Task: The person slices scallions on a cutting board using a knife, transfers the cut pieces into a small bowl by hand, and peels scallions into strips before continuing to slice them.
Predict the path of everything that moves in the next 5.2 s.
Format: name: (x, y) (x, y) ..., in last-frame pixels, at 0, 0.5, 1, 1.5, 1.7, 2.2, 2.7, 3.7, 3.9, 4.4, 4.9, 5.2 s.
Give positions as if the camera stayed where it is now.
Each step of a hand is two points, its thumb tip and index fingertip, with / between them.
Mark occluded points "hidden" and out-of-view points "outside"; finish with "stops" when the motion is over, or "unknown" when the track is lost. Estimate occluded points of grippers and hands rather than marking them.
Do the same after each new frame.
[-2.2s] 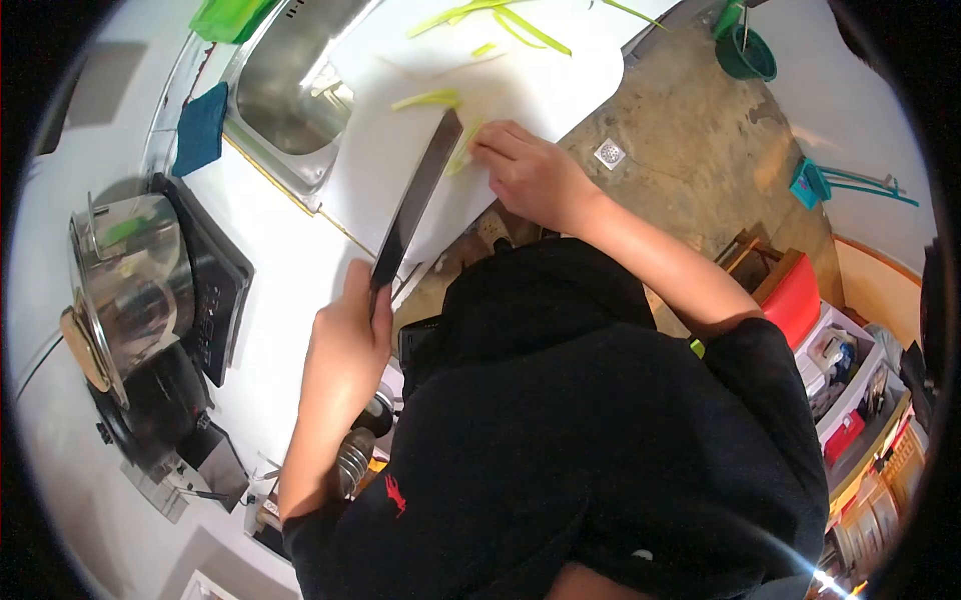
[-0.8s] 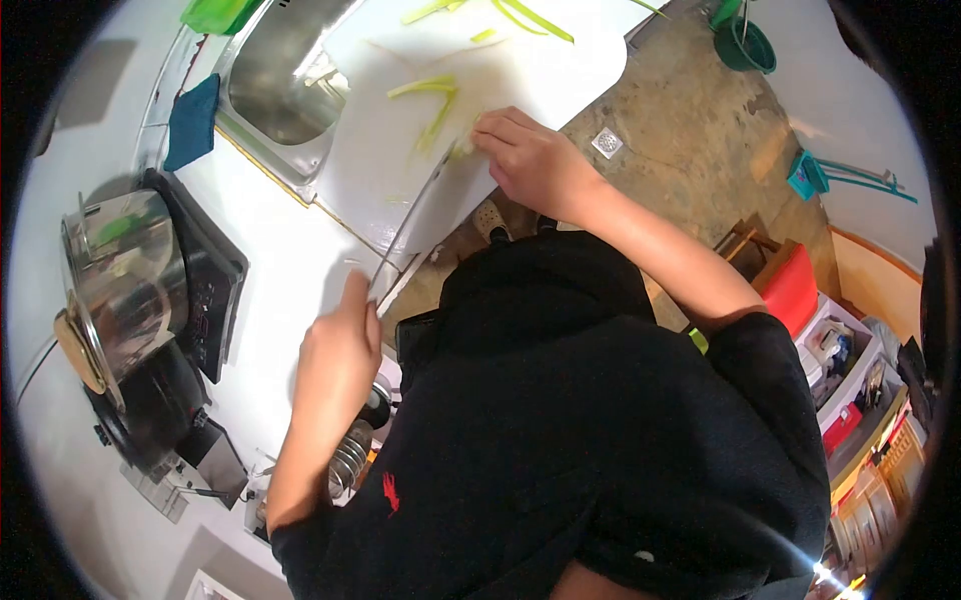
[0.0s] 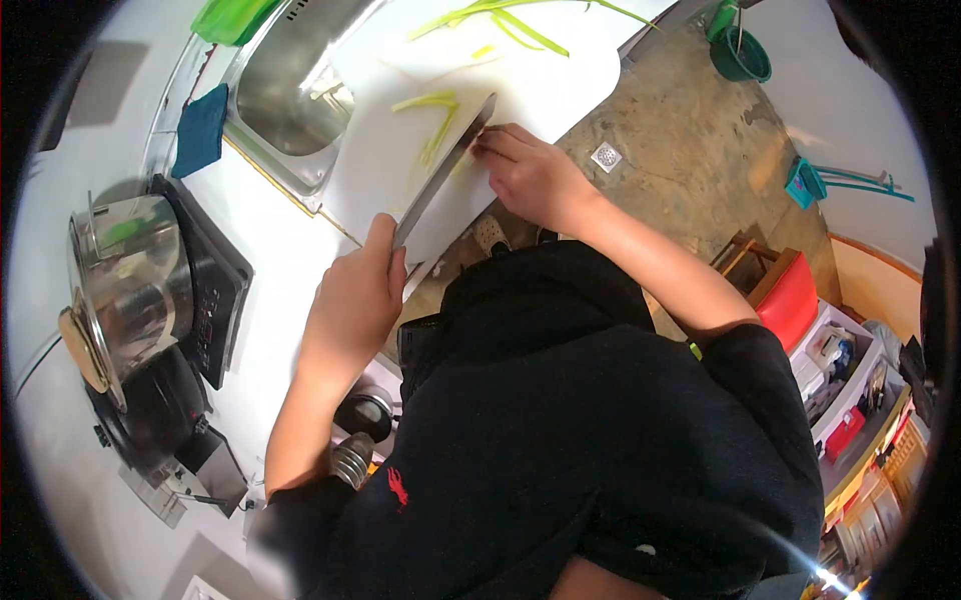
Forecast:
steel cleaver: (438, 177) (416, 222) (466, 138) (422, 184) (443, 180) (424, 220) (439, 188) (459, 150) (456, 169) (463, 113) (490, 115) (464, 160)
left hand: (400, 250)/(387, 241) (381, 296)/(373, 282) (429, 204)/(417, 197) (400, 263)/(387, 256) (413, 256)/(399, 249) (399, 292)/(390, 280) (407, 264)/(394, 258) (425, 225)/(413, 220) (425, 241)/(413, 236) (440, 187)/(428, 180) (461, 188)/(449, 180) (442, 233)/(429, 225)

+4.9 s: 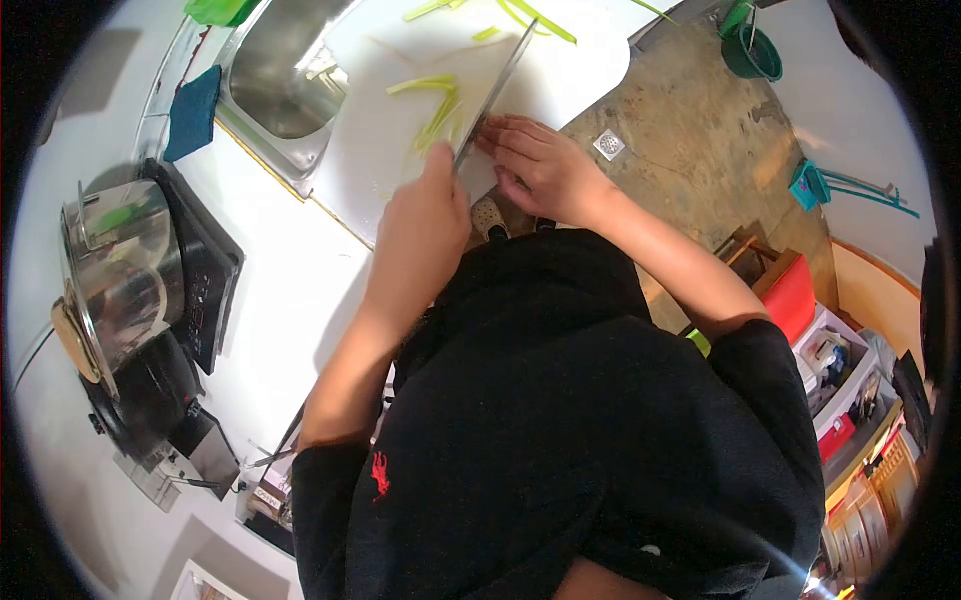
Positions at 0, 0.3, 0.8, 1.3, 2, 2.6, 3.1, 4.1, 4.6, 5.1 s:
steel cleaver: (490, 102) (461, 149) (433, 140) (426, 162) (423, 163) (434, 166) (450, 138) (443, 153) (449, 128) (498, 81)
left hand: (456, 178)/(444, 169) (435, 224)/(422, 215) (407, 221)/(394, 214) (392, 241)/(378, 233) (388, 243)/(374, 236) (392, 238)/(383, 229) (407, 212)/(398, 204) (411, 226)/(401, 216) (423, 201)/(412, 185) (452, 164)/(443, 149)

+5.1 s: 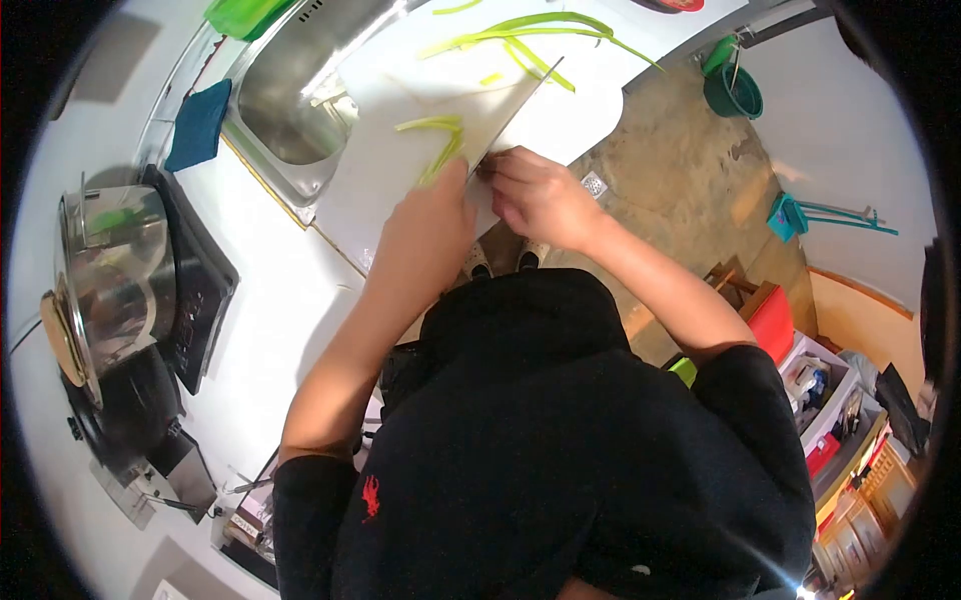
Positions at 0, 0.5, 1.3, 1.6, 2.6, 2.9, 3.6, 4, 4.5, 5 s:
steel cleaver: (505, 126) (479, 159) (476, 166) (484, 129) (234, 240) (239, 249) (421, 213) (418, 175) (443, 198) (444, 204)
short pale green scallion piece: (429, 123) (429, 123) (429, 123) (429, 123) (429, 123) (429, 123) (480, 62) (488, 146) (485, 151) (478, 152)
left hand: (457, 203)/(449, 188) (443, 228)/(431, 209) (444, 233)/(433, 224) (455, 197)/(440, 180) (260, 309)/(262, 293) (264, 315)/(266, 300) (400, 286)/(387, 271) (400, 251)/(383, 240) (408, 278)/(391, 259) (403, 291)/(388, 272)
right hand: (504, 198)/(494, 186) (507, 195)/(492, 182) (513, 192)/(495, 180) (505, 195)/(488, 178) (348, 293)/(340, 282) (335, 273)/(334, 265) (486, 78)/(498, 66) (510, 145)/(497, 132) (500, 147)/(497, 135) (495, 145)/(494, 139)

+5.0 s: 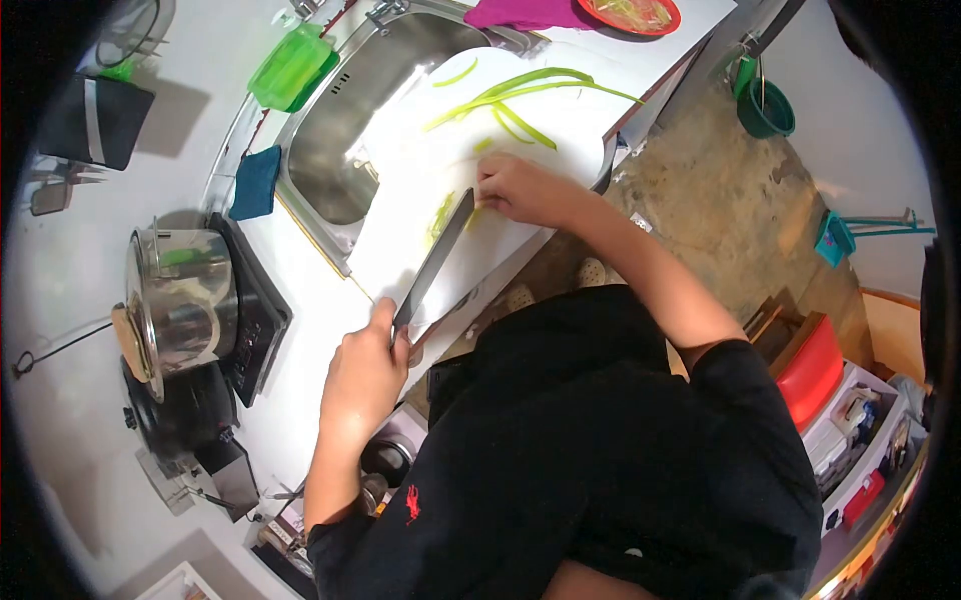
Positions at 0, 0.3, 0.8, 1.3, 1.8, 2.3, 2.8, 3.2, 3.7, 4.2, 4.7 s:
steel cleaver: (431, 265) (415, 281) (395, 188) stops
short pale green scallion piece: (476, 214) (476, 214) (478, 230) (456, 211) (467, 212) (468, 202) (470, 209) (470, 211) (477, 212) (474, 211) (473, 197)
left hand: (400, 334)/(391, 319) (387, 343)/(374, 334) (388, 251)/(372, 233) (451, 217)/(451, 203) (466, 227)/(461, 209) (479, 233)/(466, 208) (474, 223)/(462, 201) (473, 225)/(461, 201) (480, 226)/(468, 202) (475, 222)/(465, 200) (471, 211)/(468, 201)
right hand: (488, 207)/(486, 202) (487, 206)/(486, 202) (490, 221)/(492, 216) (458, 215)/(458, 209) (471, 217)/(469, 216) (469, 211)/(464, 196) (470, 203)/(461, 172) (473, 203)/(460, 169) (479, 200)/(470, 176) (476, 194)/(471, 177) (478, 198)/(472, 197)

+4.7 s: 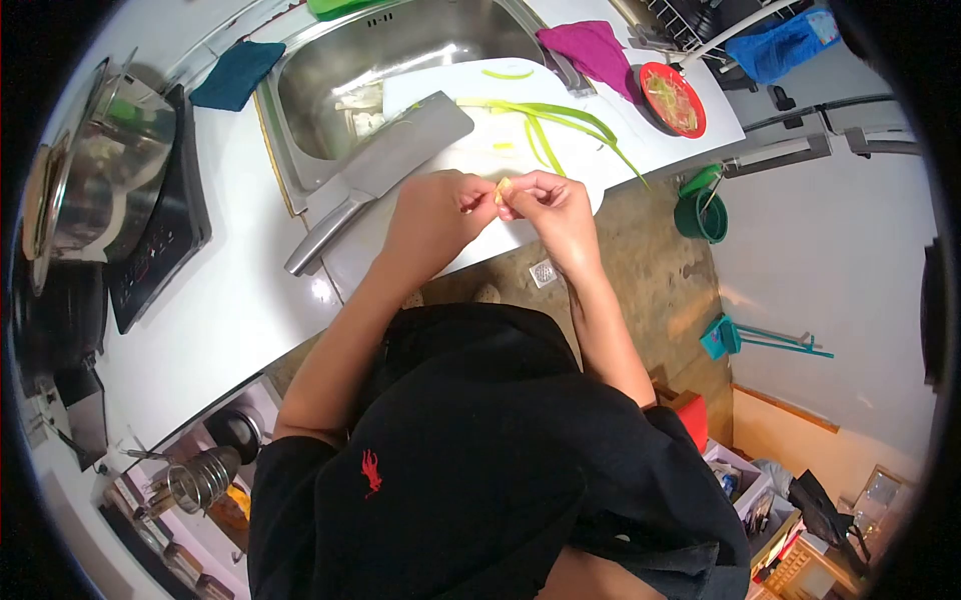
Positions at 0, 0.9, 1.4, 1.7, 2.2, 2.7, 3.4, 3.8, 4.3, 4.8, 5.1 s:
short pale green scallion piece: (500, 190) (492, 195) (488, 191) (485, 196) (494, 185) (489, 195) (481, 205) (469, 205) (483, 197) (477, 190) (471, 191)
left hand: (497, 203)/(496, 193) (492, 191)/(488, 184) (487, 197)/(482, 185) (486, 196)/(484, 188) (496, 201)/(488, 185) (489, 203)/(488, 191) (482, 222)/(472, 201) (466, 212)/(458, 194) (477, 197)/(472, 193) (472, 193)/(469, 183) (469, 197)/(471, 182)
right hand: (504, 194)/(497, 190) (497, 200)/(497, 200) (488, 203)/(488, 200) (488, 203)/(488, 197) (496, 195)/(494, 191) (499, 201)/(496, 199) (493, 215)/(501, 202) (490, 227)/(479, 209) (488, 233)/(484, 226) (483, 228)/(478, 214) (484, 223)/(480, 206)

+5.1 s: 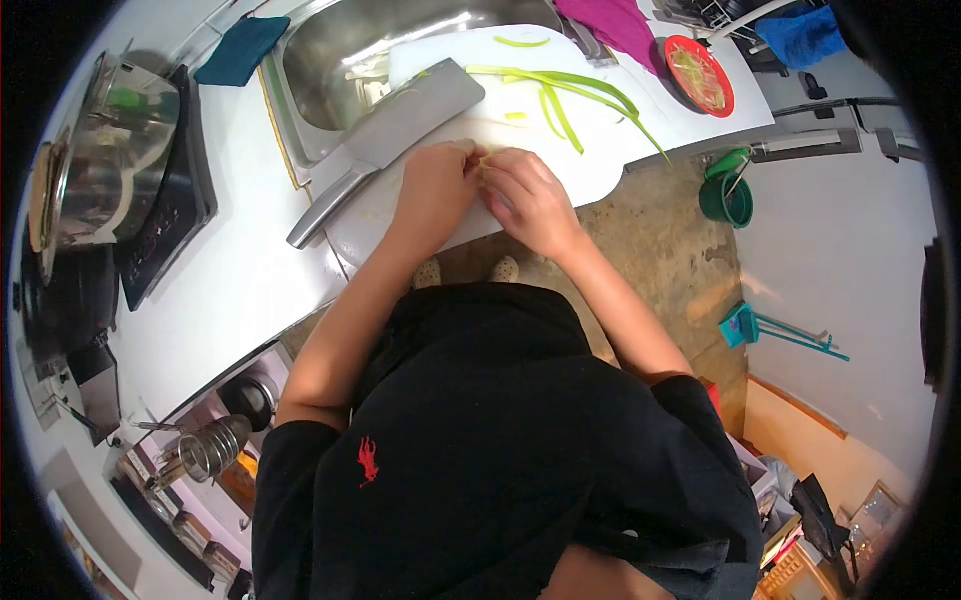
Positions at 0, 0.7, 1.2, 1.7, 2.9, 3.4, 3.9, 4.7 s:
steel cleaver: (407, 120) (416, 118) (441, 150) (477, 171) (416, 249) (471, 178) (445, 214) (461, 189)
short pale green scallion piece: (479, 162) (472, 177) (469, 178) (474, 181) (469, 180) (470, 182) (474, 173) (479, 176)
left hand: (477, 168)/(480, 153) (356, 194)/(365, 135) (403, 214)/(405, 187) (442, 229)/(441, 208) (384, 312)/(384, 284) (433, 224)/(437, 207) (408, 273)/(411, 246) (426, 236)/(429, 216)

